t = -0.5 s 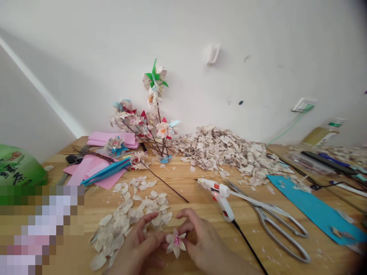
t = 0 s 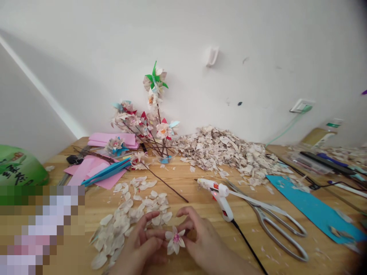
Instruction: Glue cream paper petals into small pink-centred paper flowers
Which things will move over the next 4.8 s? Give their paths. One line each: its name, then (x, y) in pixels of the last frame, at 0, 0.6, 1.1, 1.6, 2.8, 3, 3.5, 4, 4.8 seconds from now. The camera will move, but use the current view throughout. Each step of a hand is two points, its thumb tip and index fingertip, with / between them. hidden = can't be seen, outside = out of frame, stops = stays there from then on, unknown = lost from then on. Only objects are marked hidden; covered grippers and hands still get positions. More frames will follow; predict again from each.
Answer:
small cream paper flower with pink centre: (175, 241) (176, 242) (175, 238) (176, 235) (180, 227) (180, 229) (177, 235) (177, 239) (177, 239)
left hand: (165, 237)/(160, 213) (166, 239)/(160, 213) (165, 247)/(162, 209) (163, 245)/(158, 210) (138, 213)/(126, 189) (113, 193)/(98, 185) (130, 195)/(121, 187) (131, 196)/(124, 188) (125, 192)/(122, 186)
right hand: (181, 237)/(175, 218) (177, 242)/(174, 219) (177, 237)/(176, 215) (177, 234)/(178, 213) (182, 225)/(180, 210) (187, 227)/(178, 211) (188, 233)/(172, 214) (198, 233)/(179, 214) (184, 208)/(179, 212)

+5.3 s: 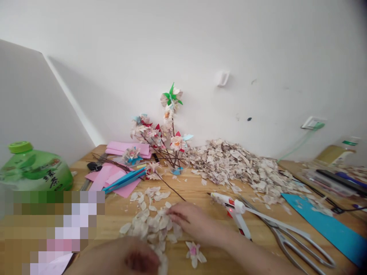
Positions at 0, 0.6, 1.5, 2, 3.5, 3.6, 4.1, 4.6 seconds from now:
small heap of cream paper petals: (150, 225) (156, 221) (155, 216) (157, 212) (159, 213) (159, 213) (158, 213) (155, 209)
left hand: outside (140, 219)/(148, 210) (142, 216)/(148, 198) (155, 227)/(160, 209) (153, 218)/(155, 200) (154, 218)/(156, 200) (157, 219)/(158, 203) (171, 225)/(163, 213)
right hand: (172, 217)/(166, 222) (168, 249)/(158, 251) (184, 212)/(173, 205) (182, 214)/(174, 211) (190, 227)/(176, 218) (190, 226)/(175, 215) (177, 231)/(170, 211) (177, 250)/(170, 213)

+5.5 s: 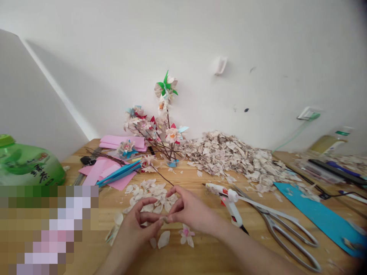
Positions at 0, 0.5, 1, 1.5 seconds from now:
left hand: (165, 217)/(154, 202) (167, 217)/(156, 200) (162, 210)/(152, 199) (161, 208)/(151, 198)
right hand: (168, 222)/(167, 200) (171, 220)/(162, 199) (202, 219)/(198, 217) (226, 206)/(225, 201)

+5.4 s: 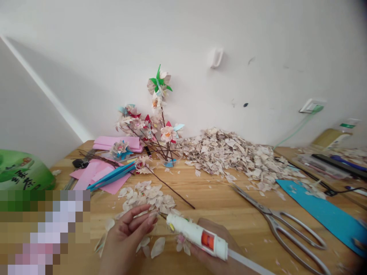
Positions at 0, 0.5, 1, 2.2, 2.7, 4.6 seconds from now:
small cream paper flower with pink centre: (183, 244) (183, 244) (183, 244) (188, 247) (191, 260) (193, 269)
white hot glue gun: hidden (213, 215) hidden (221, 198) stops
single cream paper petal: (154, 218) (153, 217) (151, 215) (163, 228) hidden hidden
left hand: (154, 216)/(149, 206) (153, 214)/(147, 205) (154, 213)/(146, 204) (162, 227)/(156, 210) (164, 250)/(171, 231) (172, 268)/(189, 258)

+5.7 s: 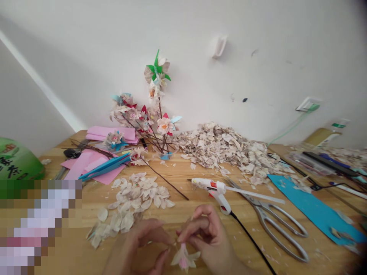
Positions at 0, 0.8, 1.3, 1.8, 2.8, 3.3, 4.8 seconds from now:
small cream paper flower with pink centre: (184, 257) (186, 256) (186, 243) (182, 234) (176, 234) (175, 237) (175, 238)
right hand: (183, 234)/(195, 222) (181, 235)/(196, 219) (178, 237)/(194, 211) (177, 230)/(192, 210) (173, 235)/(187, 213) (175, 234)/(185, 216) (176, 238)/(186, 219)

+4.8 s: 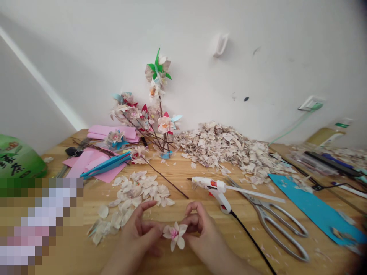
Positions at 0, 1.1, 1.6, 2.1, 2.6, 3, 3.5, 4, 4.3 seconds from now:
small cream paper flower with pink centre: (175, 235) (174, 238) (173, 239) (173, 236) (172, 237) (173, 238) (172, 236) (172, 234) (176, 223)
left hand: (168, 220)/(154, 202) (170, 230)/(154, 199) (171, 229)/(154, 199) (168, 225)/(152, 198) (168, 227)/(153, 200) (168, 229)/(153, 199) (168, 228)/(151, 199) stops
right hand: (176, 236)/(186, 218) (180, 239)/(184, 221) (176, 239)/(183, 221) (173, 235)/(184, 218) (176, 236)/(183, 219) (175, 237)/(182, 220) (176, 235)/(183, 220) (173, 233)/(183, 217) (173, 226)/(189, 210)

